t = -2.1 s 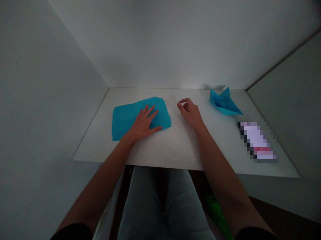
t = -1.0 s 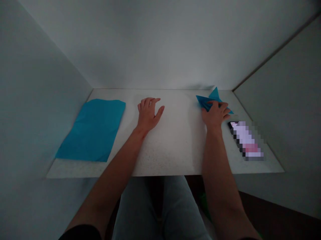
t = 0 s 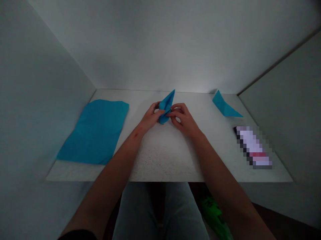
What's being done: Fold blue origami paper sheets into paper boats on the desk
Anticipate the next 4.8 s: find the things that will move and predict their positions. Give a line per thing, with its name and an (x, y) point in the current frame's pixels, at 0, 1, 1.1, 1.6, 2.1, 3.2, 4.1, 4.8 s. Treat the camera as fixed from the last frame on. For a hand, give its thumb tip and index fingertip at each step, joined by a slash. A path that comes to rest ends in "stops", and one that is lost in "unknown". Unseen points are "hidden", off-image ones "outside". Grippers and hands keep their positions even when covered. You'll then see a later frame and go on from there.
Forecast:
blue origami paper boat / sheet: (167, 107) (168, 115) (168, 115) (169, 112) (170, 114) (176, 108) (169, 117) (166, 121)
left hand: (164, 109)/(163, 104) (163, 115)/(166, 109) (163, 117)/(166, 111) (164, 115)/(170, 108) (164, 115)/(170, 103) (166, 108)/(163, 104) (162, 108)/(165, 108) (164, 107)/(163, 109)
right hand: (171, 117)/(167, 117) (170, 111)/(174, 114) (169, 111)/(174, 114) (168, 113)/(171, 113) (174, 108)/(176, 109) (193, 104)/(195, 112) (173, 107)/(173, 109) (168, 113)/(168, 114)

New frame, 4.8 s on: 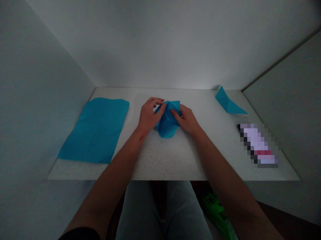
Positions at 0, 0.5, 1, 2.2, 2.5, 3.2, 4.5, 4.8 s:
blue origami paper boat / sheet: (169, 119) (169, 115) (176, 107) (174, 118) (177, 104) (164, 127) (163, 131) (164, 131)
left hand: (165, 104)/(164, 106) (141, 93)/(144, 100) (163, 99)/(162, 105) (164, 101)/(164, 108) (152, 93)/(155, 97) (132, 127)/(126, 123) (158, 130)/(146, 115) (157, 139)/(143, 122)
right hand: (170, 110)/(169, 112) (181, 101)/(180, 104) (188, 97)/(182, 95) (188, 99)/(184, 101) (206, 92)/(196, 89) (184, 104)/(184, 105) (166, 121)/(166, 110) (177, 114)/(179, 103)

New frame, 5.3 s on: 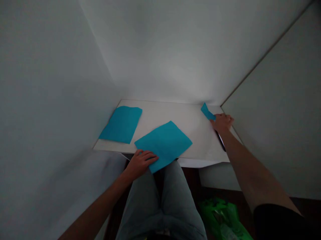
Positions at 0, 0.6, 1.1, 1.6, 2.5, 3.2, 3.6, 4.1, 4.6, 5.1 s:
blue origami paper boat / sheet: (164, 145) (116, 90) (123, 123) stops
blue origami paper boat / sheet: (208, 113) (177, 120) (176, 122) (176, 121) (166, 114) (170, 115) (170, 114) (172, 114) (168, 109) (170, 114)
left hand: (148, 160)/(158, 156) (94, 100)/(101, 87) (127, 137)/(129, 133) (140, 119)/(134, 114) (163, 110)/(162, 105) (166, 114)/(166, 111) (165, 120)/(167, 112) (166, 120)/(166, 115) (160, 105)/(158, 108) (166, 111)/(164, 107)
right hand: (211, 118)/(215, 115) (181, 129)/(181, 127) (180, 130)/(179, 128) (179, 130)/(177, 130) (171, 115)/(170, 113) (177, 107)/(178, 109) (178, 107)/(179, 109) (183, 105)/(183, 107) (178, 109)/(181, 106) (177, 109)/(179, 105)

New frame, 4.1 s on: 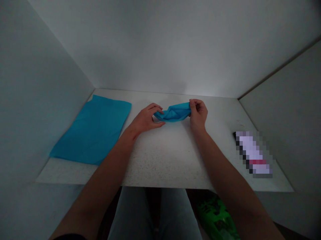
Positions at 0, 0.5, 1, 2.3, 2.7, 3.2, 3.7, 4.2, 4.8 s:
blue origami paper boat / sheet: (173, 113) (167, 106) (170, 114) (170, 113) (171, 113) (172, 113) (168, 105) (168, 114) (171, 114)
left hand: (163, 122)/(163, 114) (154, 100)/(150, 104) (163, 110)/(161, 101) (166, 106)/(167, 113) (165, 106)/(165, 112) (158, 102)/(159, 105) (149, 94)/(151, 96) (145, 104)/(145, 107) (159, 113)/(154, 98)
right hand: (191, 99)/(190, 102) (182, 105)/(187, 100) (180, 105)/(184, 99) (171, 110)/(175, 110) (178, 105)/(180, 111) (198, 98)/(190, 106) (199, 98)/(198, 103) (194, 101)/(198, 101) (189, 110)/(186, 103)

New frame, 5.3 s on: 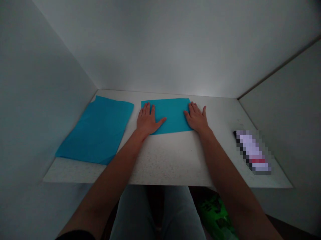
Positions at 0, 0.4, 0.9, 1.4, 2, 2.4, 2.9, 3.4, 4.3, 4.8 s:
blue origami paper boat / sheet: (170, 116) (168, 117) (167, 117) (124, 112) (106, 127) (103, 127) (105, 123) (158, 131) (165, 133) (166, 131)
left hand: (165, 117)/(154, 105) (166, 120)/(151, 105) (161, 113)/(149, 101) (92, 113)/(91, 109) (115, 118)/(96, 113) (116, 123)/(102, 114) (79, 147)/(85, 141) (162, 162)/(168, 151) (170, 120)/(160, 104) (165, 135)/(163, 111)
right hand: (183, 111)/(186, 103) (174, 116)/(172, 106) (178, 112)/(177, 101) (180, 110)/(180, 100) (179, 110)/(176, 107) (176, 111)/(174, 112) (176, 111)/(174, 112) (192, 102)/(187, 103) (172, 120)/(168, 113) (174, 139)/(170, 113)

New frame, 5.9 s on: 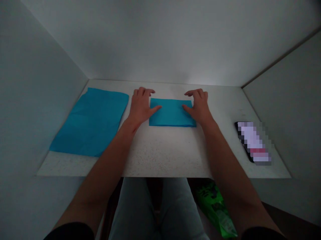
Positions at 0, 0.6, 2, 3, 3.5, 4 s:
blue origami paper boat / sheet: (172, 113) (173, 113) (167, 123) (164, 119) stops
left hand: (159, 106)/(155, 96) (163, 120)/(154, 116) (167, 117)/(165, 111) (156, 96)/(148, 102) (163, 114)/(164, 109) (160, 128)/(162, 115)
right hand: (182, 104)/(182, 97) (183, 108)/(189, 99) (172, 117)/(169, 114) (172, 117)/(169, 114) (170, 116)/(164, 111) (168, 129)/(164, 113)

